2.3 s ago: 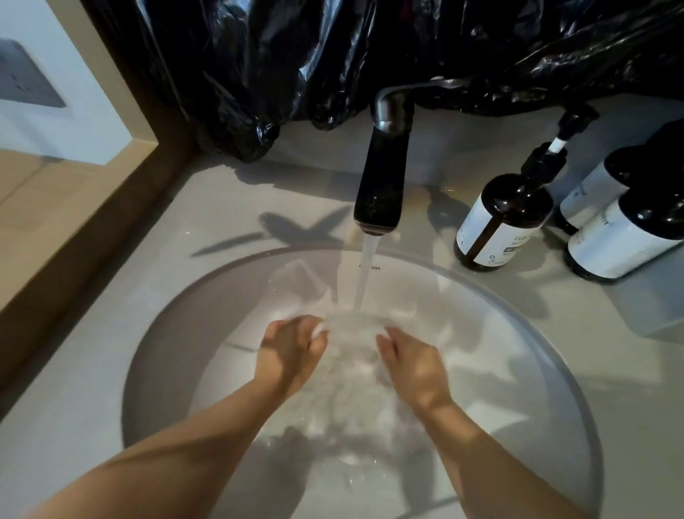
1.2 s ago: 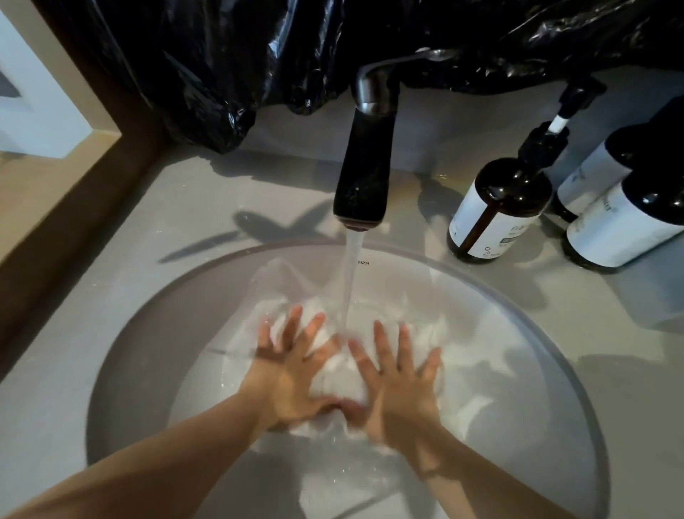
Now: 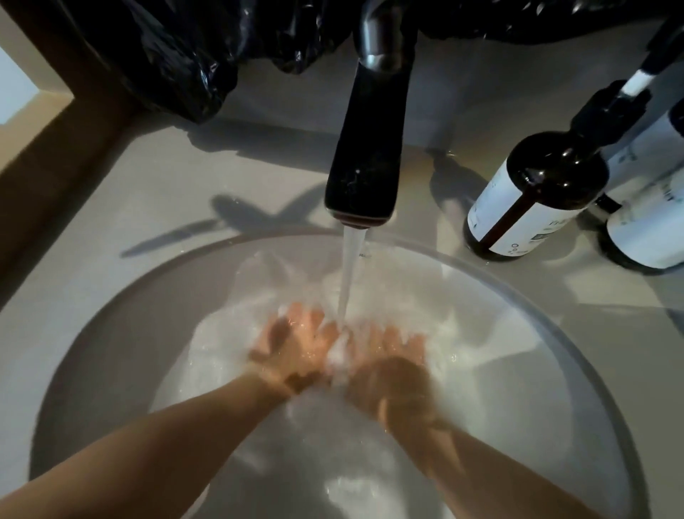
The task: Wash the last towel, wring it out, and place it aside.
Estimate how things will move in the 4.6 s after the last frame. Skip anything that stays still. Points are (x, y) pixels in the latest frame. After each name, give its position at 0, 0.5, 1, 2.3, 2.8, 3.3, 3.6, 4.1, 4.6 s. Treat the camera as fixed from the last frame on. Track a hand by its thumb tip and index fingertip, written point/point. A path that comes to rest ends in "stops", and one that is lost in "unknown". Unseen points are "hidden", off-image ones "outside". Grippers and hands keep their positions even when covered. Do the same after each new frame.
white towel: (340, 358) (341, 386) (338, 365) (338, 368) (337, 382) (339, 360) (349, 366) (347, 384) (339, 360)
left hand: (331, 354)/(354, 331) (339, 368)/(334, 346) (327, 320)/(323, 323) (329, 293)/(324, 305) (328, 375)/(324, 319) (328, 314)/(319, 305) (317, 329)/(300, 330) (337, 381)/(339, 345) (339, 352)/(335, 322)
right hand: (349, 371)/(353, 336) (360, 369)/(364, 361) (351, 367)/(352, 355) (352, 322)/(353, 318) (348, 385)/(351, 336) (354, 329)/(354, 317) (394, 306)/(394, 334) (343, 380)/(354, 327) (350, 332)/(353, 331)

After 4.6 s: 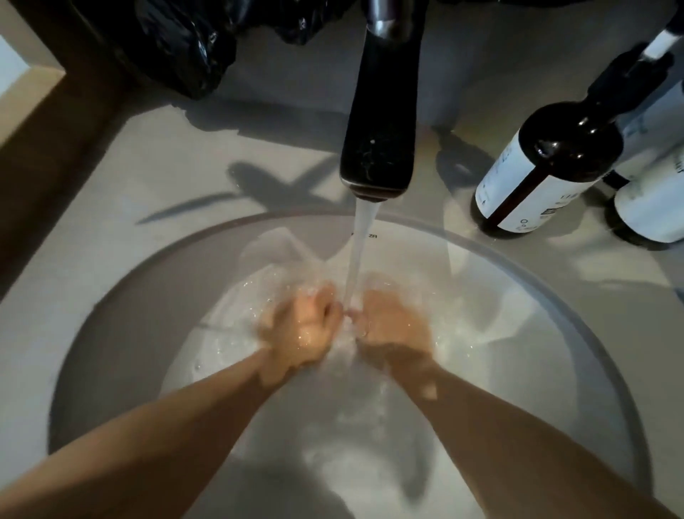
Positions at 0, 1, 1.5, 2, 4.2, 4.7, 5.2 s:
left hand: (346, 334)/(339, 305) (325, 300)/(320, 293) (348, 364)/(337, 295) (349, 320)/(338, 306) (345, 304)/(347, 303) (339, 328)/(324, 301) (351, 304)/(335, 312)
right hand: (353, 315)/(356, 314) (356, 325)/(345, 325) (347, 367)/(354, 319) (356, 341)/(363, 318) (369, 289)/(362, 299) unknown

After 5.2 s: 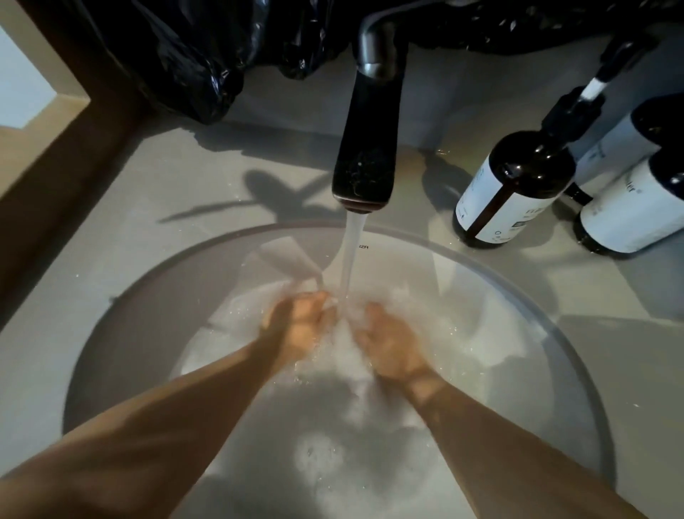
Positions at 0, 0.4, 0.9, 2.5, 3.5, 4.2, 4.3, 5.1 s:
white towel: (344, 348) (358, 353) (366, 368) (335, 355) (356, 387) (347, 343) (347, 327) (211, 354)
metal drain stopper: hidden hidden (360, 444) hidden hidden hidden hidden (355, 343)
left hand: (348, 312)/(332, 320) (333, 337)/(319, 316) (298, 247)/(298, 255) (343, 331)/(342, 332) (310, 253)/(285, 258) (342, 323)/(328, 240) (369, 395)/(360, 289) (237, 305)/(250, 289)
right hand: (349, 314)/(350, 312) (376, 359)/(395, 352) (457, 285)/(449, 284) (355, 303)/(356, 317) (435, 266)/(450, 263) (343, 296)/(362, 297) (348, 283)/(353, 276) (348, 378)/(340, 352)

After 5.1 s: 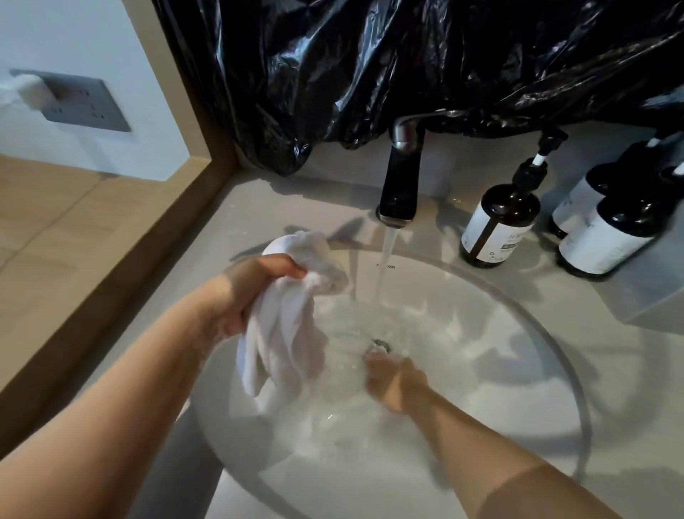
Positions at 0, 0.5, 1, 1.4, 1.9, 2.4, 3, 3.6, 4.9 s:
white towel: (291, 316) (287, 322) (333, 338) (387, 325) (395, 329) (372, 324) (394, 317) (393, 316) (366, 306)
left hand: (312, 282)/(315, 277) (320, 288)/(317, 287) (351, 285)/(354, 298) (371, 280)/(388, 288) (374, 292)/(395, 291) (355, 296)/(350, 276) (359, 322)/(364, 292) (360, 297)/(352, 295) (367, 288)/(372, 300)
right hand: (371, 378)/(365, 359) (372, 384)/(369, 347) (371, 320)/(363, 333) (412, 290)/(415, 284) (397, 286)/(424, 263) (403, 280)/(402, 270) (428, 268)/(416, 263) (442, 264)/(440, 259) (384, 289)/(382, 285)

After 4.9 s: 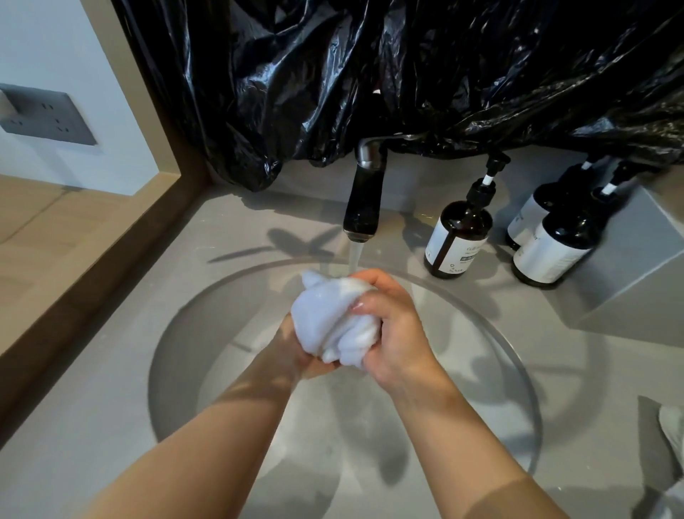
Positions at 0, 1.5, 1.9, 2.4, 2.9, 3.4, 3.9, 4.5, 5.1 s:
white towel: (335, 319) (357, 324) (348, 329) (329, 298) (338, 298) (334, 318) (338, 320) (381, 314) (329, 312)
left hand: (338, 301)/(343, 312) (344, 303)/(361, 294) (355, 280)/(366, 292) (288, 249)/(327, 266) (317, 295)/(322, 309) (276, 280)/(314, 301) (287, 277)/(321, 309) (341, 264)/(363, 282) (287, 273)/(312, 288)
right hand: (349, 301)/(346, 298) (392, 288)/(360, 287) (345, 300)/(365, 279) (389, 258)/(350, 258) (389, 246)/(400, 238) (398, 295)/(373, 302) (404, 309)/(390, 303) (444, 321)/(430, 313) (380, 311)/(366, 309)

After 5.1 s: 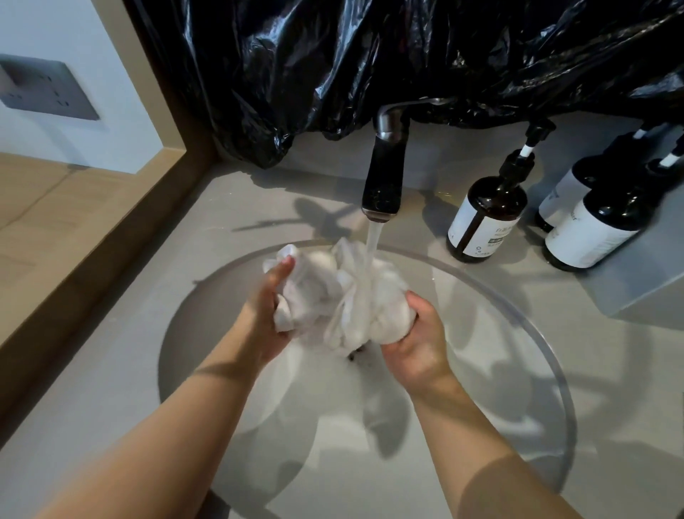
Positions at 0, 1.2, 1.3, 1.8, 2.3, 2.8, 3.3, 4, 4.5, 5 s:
white towel: (342, 297) (372, 300) (385, 303) (343, 296) (373, 319) (357, 334) (361, 332) (362, 368) (359, 359) (370, 352)
left hand: (297, 256)/(324, 272) (331, 260)/(345, 286) (346, 260)/(362, 273) (303, 256)/(328, 278) (338, 258)/(359, 271) (350, 319)/(352, 303) (325, 296)/(318, 295) (334, 283)/(331, 281) (357, 277)/(350, 271) (378, 257)/(361, 245)
right hand: (396, 297)/(381, 295) (427, 304)/(417, 289) (440, 306)/(428, 292) (401, 302)/(390, 281) (396, 301)/(396, 301) (362, 334)/(371, 308) (412, 321)/(433, 312) (372, 330)/(372, 318) (371, 285)/(370, 285) (404, 289)/(395, 269)

